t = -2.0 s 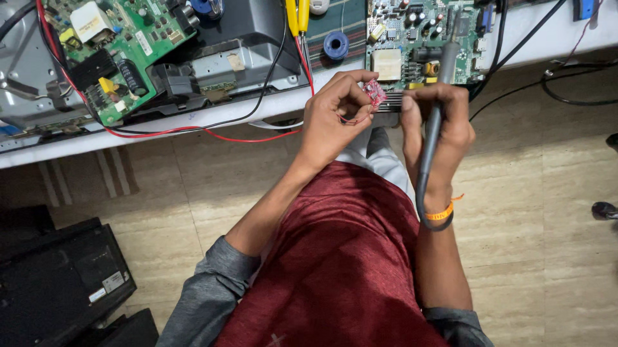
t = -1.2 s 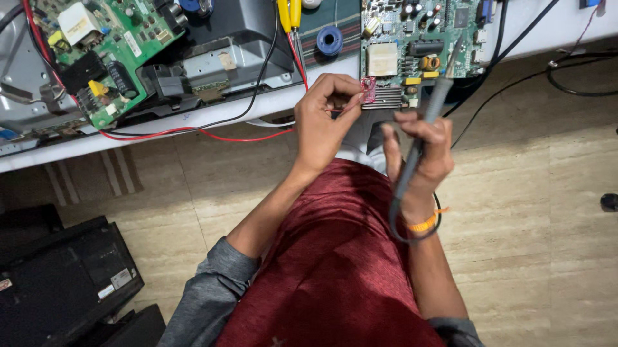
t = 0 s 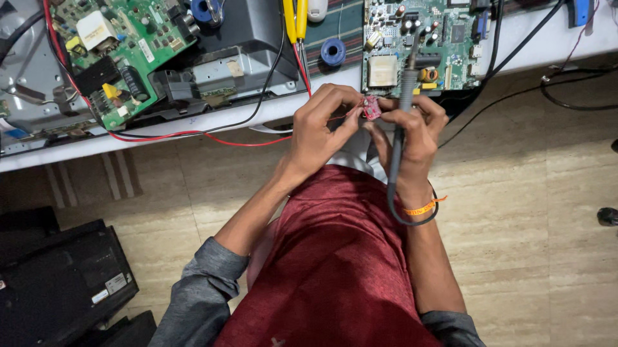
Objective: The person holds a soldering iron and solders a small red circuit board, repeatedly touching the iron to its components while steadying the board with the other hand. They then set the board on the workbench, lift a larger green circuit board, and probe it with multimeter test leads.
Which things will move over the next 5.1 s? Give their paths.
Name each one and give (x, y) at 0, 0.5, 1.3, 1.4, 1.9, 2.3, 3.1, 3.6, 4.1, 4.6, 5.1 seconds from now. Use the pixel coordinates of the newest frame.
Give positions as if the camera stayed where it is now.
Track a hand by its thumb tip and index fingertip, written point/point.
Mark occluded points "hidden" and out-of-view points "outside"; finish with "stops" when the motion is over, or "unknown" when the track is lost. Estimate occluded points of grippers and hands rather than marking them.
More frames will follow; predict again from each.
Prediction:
gray soldering iron: (405, 106) (406, 117) (406, 109) (406, 109) (420, 138) (425, 146) (404, 102) (404, 100) (428, 148) (405, 192) (392, 187)
left hand: (360, 112)/(357, 101) (359, 118)/(360, 106) (365, 119)/(365, 107) (364, 119)/(367, 108) (365, 117)/(366, 108) (367, 122)/(366, 111) (363, 122)/(362, 111) (363, 124)/(364, 113) (364, 128)/(367, 114) stops
right hand: (364, 121)/(385, 114) (370, 115)/(388, 117) (370, 118)/(392, 114) (371, 118)/(393, 114) (381, 148)/(402, 142) (384, 152)/(406, 151) (367, 113)/(390, 106) (366, 112)/(394, 104) (398, 148)/(418, 150) (395, 192)/(413, 179) (384, 182)/(395, 172)

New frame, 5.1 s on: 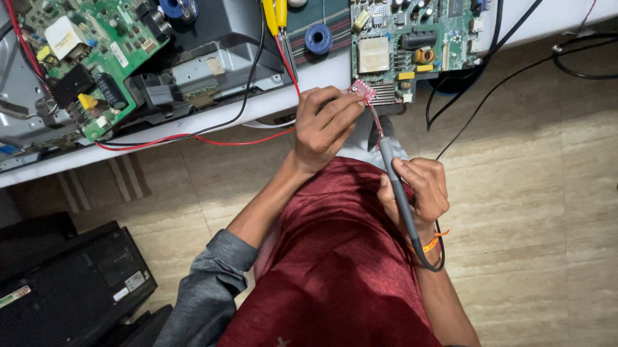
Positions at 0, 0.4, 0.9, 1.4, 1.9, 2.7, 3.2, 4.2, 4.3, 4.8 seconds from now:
gray soldering iron: (394, 177) (396, 175) (394, 172) (394, 170) (394, 170) (395, 170) (395, 172) (418, 174) (419, 172) (423, 169)
right hand: (385, 172)/(396, 161) (386, 172)/(398, 162) (384, 168)/(395, 157) (384, 169)/(396, 156) (387, 170)/(394, 157) (387, 168)/(392, 158) (388, 172)/(395, 161) (407, 177)/(422, 163) (408, 175)/(425, 160) (412, 172)/(429, 157)

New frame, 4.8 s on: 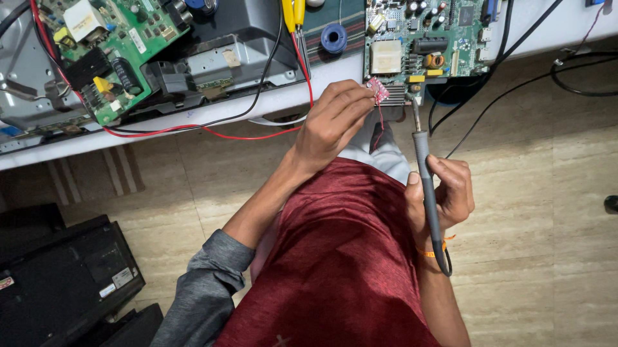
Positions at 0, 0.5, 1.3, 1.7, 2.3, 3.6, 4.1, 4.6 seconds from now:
gray soldering iron: (426, 173) (426, 172) (436, 172) (427, 174) (431, 176) (402, 177) stops
blue solder wire spool: (333, 38) (333, 38) (339, 35) (306, 116) (338, 123) (345, 141) stops
left hand: (367, 116)/(372, 99) (365, 116)/(368, 99) (351, 44)/(339, 17) (331, 113)/(327, 113) (356, 136)/(343, 134) (358, 127)/(348, 128) stops
right hand: (415, 175)/(432, 161) (415, 174)/(431, 159) (426, 171)/(443, 158) (415, 175)/(433, 163) (419, 177)/(437, 163) (393, 174)/(404, 163) stops

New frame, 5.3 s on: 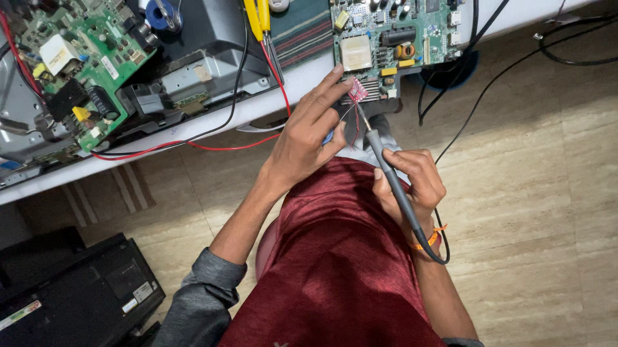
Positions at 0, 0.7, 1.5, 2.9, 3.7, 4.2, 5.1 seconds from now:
gray soldering iron: (388, 169) (390, 169) (411, 167) (395, 175) (397, 172) (399, 171) (407, 169)
blue solder wire spool: (328, 137) (329, 136) (285, 98) (289, 29) stops
left hand: (341, 124)/(329, 131) (342, 122)/(332, 126) (301, 85)/(289, 82) (350, 115)/(352, 99) (345, 116)/(356, 95) (349, 116)/(356, 95) (349, 119)/(345, 111)
right hand: (378, 165)/(388, 153) (382, 167)/(393, 154) (399, 167)/(413, 153) (386, 174)/(396, 160) (387, 173)/(399, 159) (388, 173)/(402, 159) (395, 172)/(410, 157)

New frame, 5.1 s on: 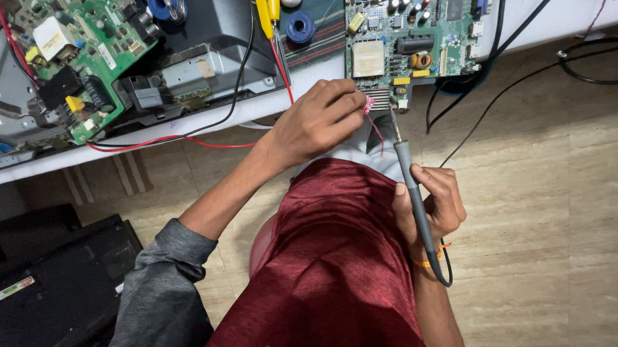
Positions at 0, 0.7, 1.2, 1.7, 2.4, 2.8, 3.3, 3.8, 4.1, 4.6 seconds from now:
gray soldering iron: (411, 180) (414, 182) (410, 181) (405, 176) (400, 173) (399, 172) (402, 172) (408, 177) (411, 179) (449, 189)
left hand: (355, 125)/(352, 116) (351, 120)/(355, 106) (357, 122)/(361, 102) stops
right hand: (399, 183)/(415, 169) (401, 182)/(417, 169) (398, 181)/(414, 166) (393, 176)/(407, 162) (390, 175)/(401, 158) (389, 173)/(398, 156) (391, 175)/(401, 158) (395, 178)/(410, 163) (399, 179)/(414, 163) (440, 186)/(459, 172)

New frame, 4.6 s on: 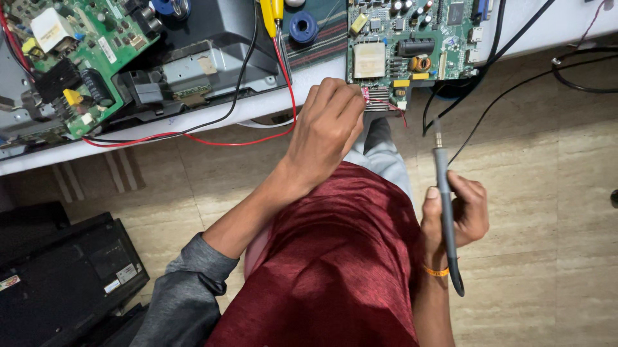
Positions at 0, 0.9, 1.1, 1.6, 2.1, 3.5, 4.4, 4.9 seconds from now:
gray soldering iron: (445, 191) (455, 159) (438, 126) (432, 93) (412, 92) (483, 138) (439, 133) (448, 134)
small red circuit board: (365, 95) (371, 95) (363, 95) (364, 93) (364, 93) (387, 124) (393, 138) (387, 139)
left hand: (358, 120)/(363, 101) (352, 122)/(364, 99) (348, 107)/(354, 87) (352, 119)/(352, 118) (352, 117)/(355, 115) (374, 128)/(383, 125) (383, 147)/(385, 139) (378, 144)/(382, 142)
right hand: (436, 188)/(454, 175) (442, 167)/(461, 150) (401, 126)/(431, 121) (398, 100)/(419, 94) (385, 97)/(400, 88) (450, 146)/(473, 147) (397, 145)/(434, 135) (401, 147)/(442, 132)

